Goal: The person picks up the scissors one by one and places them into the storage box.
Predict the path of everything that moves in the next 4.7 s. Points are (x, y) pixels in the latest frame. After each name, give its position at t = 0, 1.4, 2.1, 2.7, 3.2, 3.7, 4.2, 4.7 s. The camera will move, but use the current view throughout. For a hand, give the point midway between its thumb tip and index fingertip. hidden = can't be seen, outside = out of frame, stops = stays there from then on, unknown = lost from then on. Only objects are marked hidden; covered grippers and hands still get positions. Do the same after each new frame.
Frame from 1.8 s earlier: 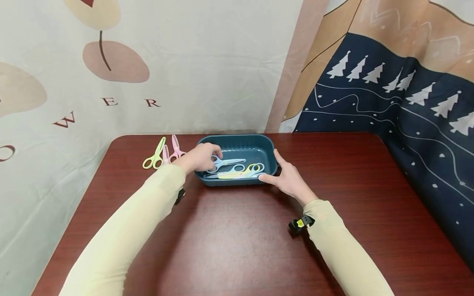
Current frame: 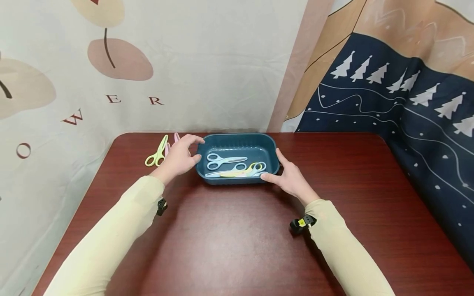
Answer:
left hand: (194, 148) (162, 148) (154, 152) (150, 154) (148, 155) stops

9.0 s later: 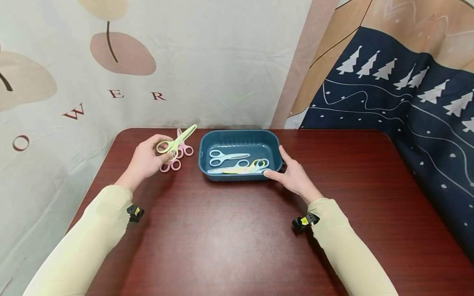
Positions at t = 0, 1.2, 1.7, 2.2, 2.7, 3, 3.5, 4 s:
lime green scissors: (177, 142) (191, 141) (199, 139) (208, 136) (217, 136) (221, 136) (227, 138) (232, 139)
left hand: (165, 148) (180, 147) (187, 143) (195, 141) (204, 140) (207, 140) (214, 141) (219, 142)

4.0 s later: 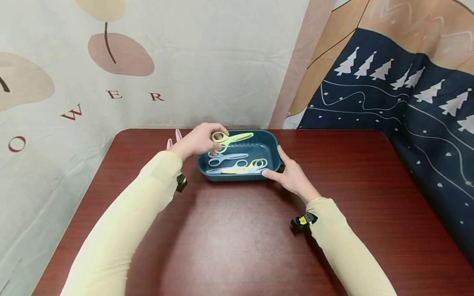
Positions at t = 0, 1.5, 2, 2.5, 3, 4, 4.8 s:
lime green scissors: (231, 140) (247, 148) (249, 150) stops
left hand: (218, 142) (233, 148) (237, 147) (237, 147) (235, 146) (231, 144) (223, 147)

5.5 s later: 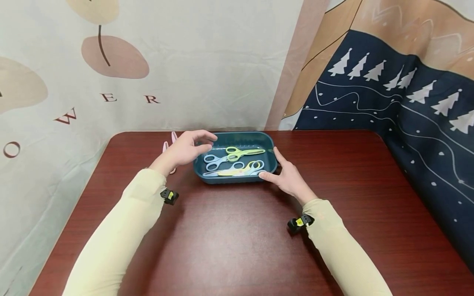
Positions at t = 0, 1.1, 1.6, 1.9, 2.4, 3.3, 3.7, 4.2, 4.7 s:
left hand: (206, 143) (168, 144) (155, 150) (153, 153) (153, 159) (161, 168) stops

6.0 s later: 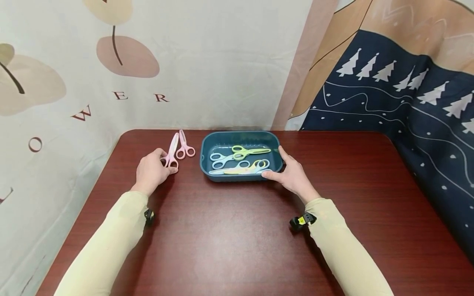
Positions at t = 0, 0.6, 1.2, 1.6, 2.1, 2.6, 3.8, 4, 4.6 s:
pink scissors: (171, 153) (176, 153) (174, 150) (175, 149) (179, 146) (184, 143) (198, 142) (201, 142) (210, 143)
left hand: (164, 164) (167, 162) (163, 157) (163, 153) (166, 149) (170, 146) (185, 145) (188, 144) (197, 145)

